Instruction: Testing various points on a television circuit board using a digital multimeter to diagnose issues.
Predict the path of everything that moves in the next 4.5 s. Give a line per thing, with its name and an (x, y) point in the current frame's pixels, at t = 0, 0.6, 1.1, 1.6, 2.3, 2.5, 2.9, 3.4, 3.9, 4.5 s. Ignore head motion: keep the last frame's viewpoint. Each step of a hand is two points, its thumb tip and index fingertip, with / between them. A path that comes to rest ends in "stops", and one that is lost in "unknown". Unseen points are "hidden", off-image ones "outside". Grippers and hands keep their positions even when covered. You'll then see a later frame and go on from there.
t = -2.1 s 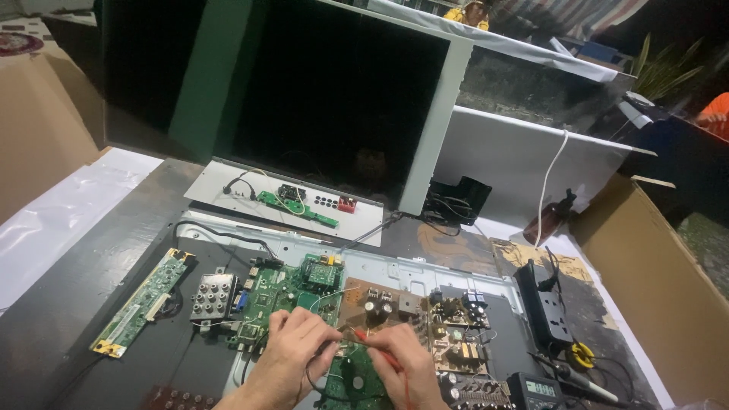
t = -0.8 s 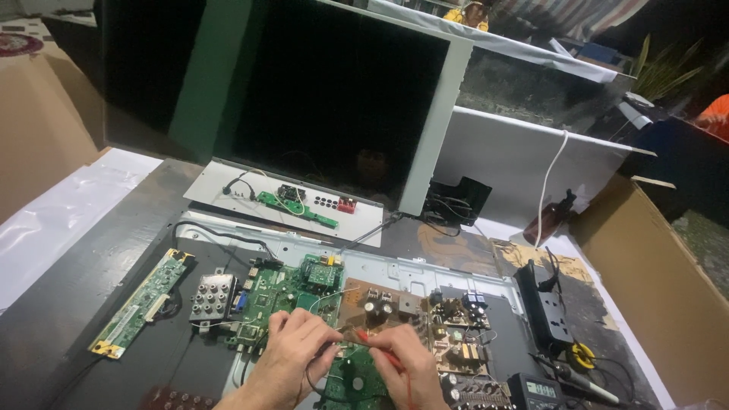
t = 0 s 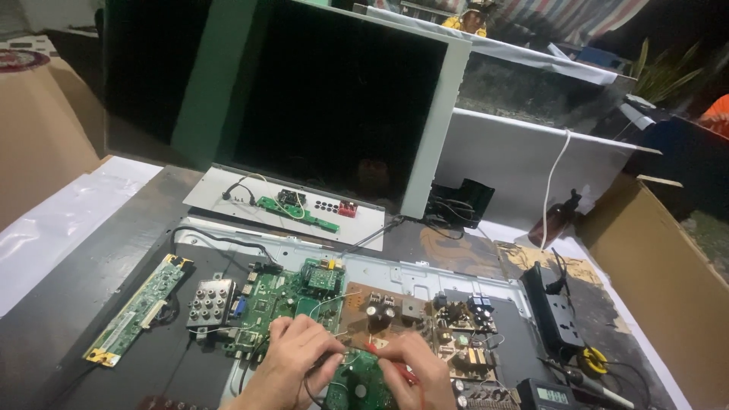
right hand: (380, 360)/(371, 357) (379, 365)/(367, 364) (379, 371)/(372, 376) (381, 373)/(381, 381) stops

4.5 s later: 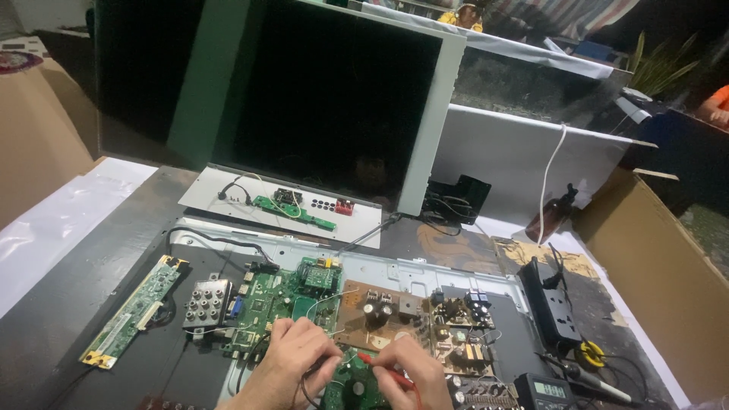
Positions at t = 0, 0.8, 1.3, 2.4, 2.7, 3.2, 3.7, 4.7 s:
red multimeter probe: (388, 371) (388, 373) (386, 371) (389, 372) (387, 371) (388, 371) (383, 358) (383, 357)
left hand: (337, 353)/(334, 366) (338, 354)/(334, 366) (338, 355)/(335, 365) (337, 351)/(335, 362) (335, 352)/(333, 365) (336, 352)/(334, 366) (333, 351)/(335, 353) (337, 352)/(341, 350)
right hand: (377, 369)/(377, 377) (379, 371)/(379, 378) (376, 371)/(376, 377) (379, 369)/(376, 377) (380, 368)/(378, 377) (378, 366)/(374, 374) (372, 360)/(365, 346) (373, 355)/(363, 344)

